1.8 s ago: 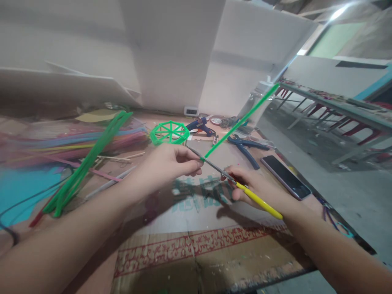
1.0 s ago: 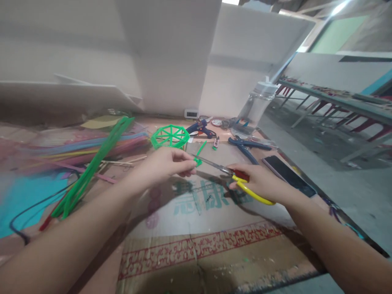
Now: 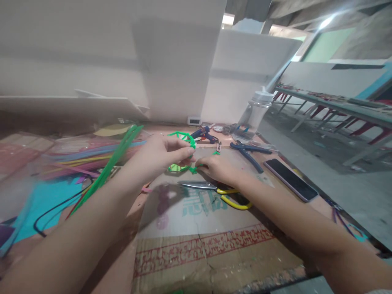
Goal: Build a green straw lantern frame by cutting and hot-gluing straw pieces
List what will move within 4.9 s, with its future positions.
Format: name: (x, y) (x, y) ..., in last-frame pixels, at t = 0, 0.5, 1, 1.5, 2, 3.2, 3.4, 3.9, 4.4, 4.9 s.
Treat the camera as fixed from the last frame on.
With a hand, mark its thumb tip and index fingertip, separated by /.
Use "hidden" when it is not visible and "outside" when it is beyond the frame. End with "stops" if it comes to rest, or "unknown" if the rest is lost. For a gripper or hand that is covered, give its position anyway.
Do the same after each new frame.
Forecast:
scissors with red and yellow handles: (219, 190) (219, 190) (219, 190) (219, 190) (219, 190) (219, 190) (219, 190) (219, 186) (240, 175) (239, 182)
long green straw: (216, 154) (227, 123) (229, 131) (228, 128) (223, 130) (215, 131) (214, 125) (211, 120) (214, 122) (224, 136)
short green straw piece: (192, 147) (197, 150) (206, 158) (205, 159) (208, 159) (207, 161) (203, 156) (202, 154) (202, 155) (207, 164)
left hand: (198, 152)/(194, 159) (202, 153)/(196, 158) (210, 160)/(206, 166) (210, 164)/(206, 167) (210, 165)/(211, 169) (214, 166)/(208, 169) (208, 161)/(204, 165) (206, 159)/(202, 163) (205, 160)/(201, 164) (206, 170)/(207, 173)
right hand: (199, 167)/(195, 169) (218, 144)/(219, 142) (207, 155)/(210, 158) (205, 159)/(211, 160) (205, 157)/(209, 164) (209, 155)/(209, 159) (220, 172)/(217, 169) (229, 193)/(214, 182) (235, 191)/(229, 172) (233, 199)/(225, 185)

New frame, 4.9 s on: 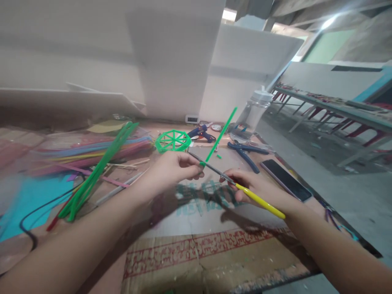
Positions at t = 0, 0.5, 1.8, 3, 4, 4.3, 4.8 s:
scissors with red and yellow handles: (234, 183) (234, 183) (217, 187) stops
long green straw: (220, 136) (219, 138) (208, 150) (226, 138) (202, 134) (201, 137) (203, 132)
short green straw piece: (202, 164) (202, 165) (194, 154) (191, 149) (200, 156) (198, 157) (194, 151)
left hand: (201, 170)/(202, 173) (201, 170)/(202, 175) (197, 157)/(193, 164) (194, 153)/(190, 157) (205, 160)/(201, 163) (206, 161)/(198, 164) (202, 156)/(190, 156)
right hand: (227, 200)/(221, 186) (225, 198)/(222, 187) (214, 157)/(215, 157) (228, 150)/(229, 151) (200, 153)/(206, 156) (199, 155)/(203, 157) (236, 152)/(235, 152)

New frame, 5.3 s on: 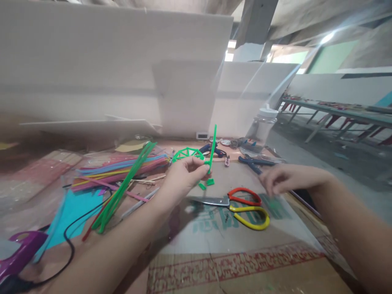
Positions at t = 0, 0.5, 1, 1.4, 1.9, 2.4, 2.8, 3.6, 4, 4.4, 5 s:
scissors with red and yellow handles: (231, 204) (231, 204) (231, 204) (231, 204) (231, 204) (231, 204) (231, 204) (231, 204) (230, 203) (229, 203) (247, 195)
long green straw: (213, 147) (221, 153) (232, 151) (228, 150) (228, 152) (229, 154) (224, 152) (220, 150) (217, 143) (215, 142) (229, 155)
short green straw piece: (206, 163) (213, 169) (217, 175) (215, 174) (215, 175) (214, 174) (213, 174) (214, 174) (210, 168) (209, 167) (213, 176)
left hand: (209, 166)/(203, 167) (220, 175)/(213, 176) (224, 180)/(221, 179) (222, 179)/(219, 181) (225, 180)/(219, 182) (222, 179)/(219, 180) (223, 179)/(219, 180) (221, 180)/(219, 181) (217, 174)/(212, 176) (216, 172)/(210, 174) (216, 182)/(215, 185)
right hand: (262, 190)/(265, 195) (219, 165)/(217, 165) (216, 171)/(221, 174) (217, 169)/(223, 177) (217, 170)/(224, 178) (216, 173)/(219, 178) (215, 173)/(218, 175) (218, 170)/(220, 172) (236, 198)/(233, 192) (240, 209)/(223, 196) (237, 211)/(235, 194)

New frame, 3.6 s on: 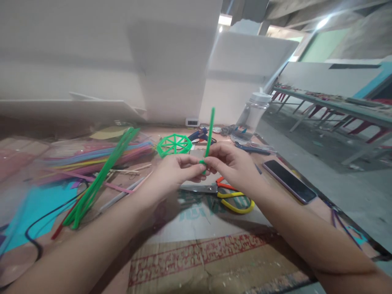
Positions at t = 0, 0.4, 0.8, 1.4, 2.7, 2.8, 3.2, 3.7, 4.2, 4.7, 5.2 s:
scissors with red and yellow handles: (219, 191) (218, 191) (217, 190) (235, 182) (236, 188) (236, 188) (236, 188) (236, 186) (219, 191) stops
long green straw: (209, 136) (206, 128) (203, 127) (219, 141) (212, 152) (216, 152) (217, 152) (201, 160) (197, 156) (195, 153) (199, 153)
short green straw piece: (202, 163) (198, 156) (196, 155) (201, 164) (202, 169) (202, 170) (203, 170) (203, 173) (195, 158) (189, 151) (191, 152)
left hand: (210, 168)/(207, 170) (204, 162)/(199, 165) (204, 160)/(197, 162) (204, 171)/(203, 174) (204, 175)/(204, 177) (204, 176)/(204, 178) (204, 176)/(205, 178) (207, 176)/(202, 179) (196, 163)/(196, 167) (192, 157)/(191, 159) (195, 157)/(193, 160)
right hand: (206, 158)/(208, 160) (225, 185)/(222, 179) (228, 195)/(212, 184) (225, 198)/(223, 181) (227, 203)/(226, 194) (229, 202)/(225, 192) (231, 202)/(227, 194) (228, 195)/(227, 189) (228, 198)/(212, 187) (201, 158)/(193, 156) (206, 153)/(201, 153)

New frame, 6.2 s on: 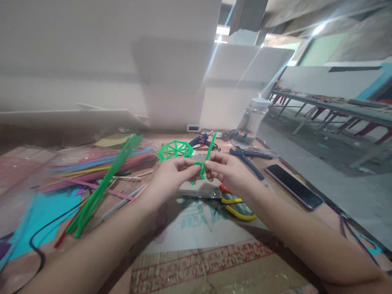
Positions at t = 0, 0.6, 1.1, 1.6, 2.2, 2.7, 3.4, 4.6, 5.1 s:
scissors with red and yellow handles: (222, 197) (222, 197) (222, 197) (222, 197) (222, 197) (222, 197) (221, 197) (238, 189) (238, 190)
long green straw: (209, 152) (208, 152) (205, 150) (202, 150) (201, 148) (202, 147) (201, 144) (211, 158) (211, 160)
short green straw piece: (198, 164) (199, 165) (199, 165) (199, 164) (199, 165) (197, 164) (195, 162) (202, 174) (202, 175)
left hand: (204, 166)/(201, 169) (205, 169)/(203, 172) (209, 172)/(204, 173) (206, 170)/(201, 172) (206, 171)/(204, 169) (205, 168)/(202, 170) (203, 166)/(199, 168) (207, 179)/(204, 181) (206, 179)/(204, 181)
right hand: (202, 163)/(209, 168) (198, 165)/(206, 167) (199, 164)/(204, 166) (196, 181)/(195, 164) (201, 172)/(196, 165) (210, 159)/(209, 161) (233, 204)/(215, 194) (233, 205)/(227, 188) (231, 205)/(229, 192)

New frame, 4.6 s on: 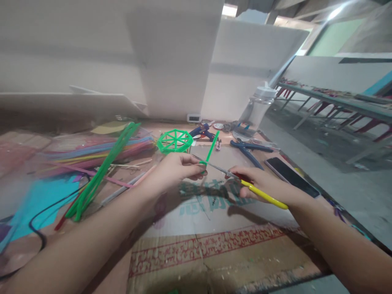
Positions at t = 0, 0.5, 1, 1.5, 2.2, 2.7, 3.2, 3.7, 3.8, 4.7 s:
scissors with red and yellow handles: (239, 179) (239, 180) (239, 177) (237, 166) (242, 168) stops
long green straw: (212, 148) (212, 150) (199, 143) hidden hidden hidden (214, 119) (203, 135) (201, 137) (208, 145)
short green straw piece: (202, 163) (203, 164) (203, 165) (187, 143) (189, 144) (193, 146) (186, 135) (192, 144) (192, 144) hidden
left hand: (208, 169)/(204, 170) (206, 169)/(204, 171) (213, 169)/(205, 172) (193, 148)/(188, 151) (196, 150)/(191, 153) (200, 151)/(197, 155) (192, 141)/(189, 143) (200, 148)/(197, 150) (201, 149)/(197, 149) (191, 151)/(195, 135)
right hand: (232, 194)/(227, 179) (231, 194)/(229, 182) (233, 187)/(233, 185) (240, 174)/(233, 162) (206, 159)/(206, 161) (202, 153)/(203, 154) (204, 126)/(213, 132) (195, 143)/(199, 148) (194, 145)/(198, 150) (194, 149)/(190, 150)

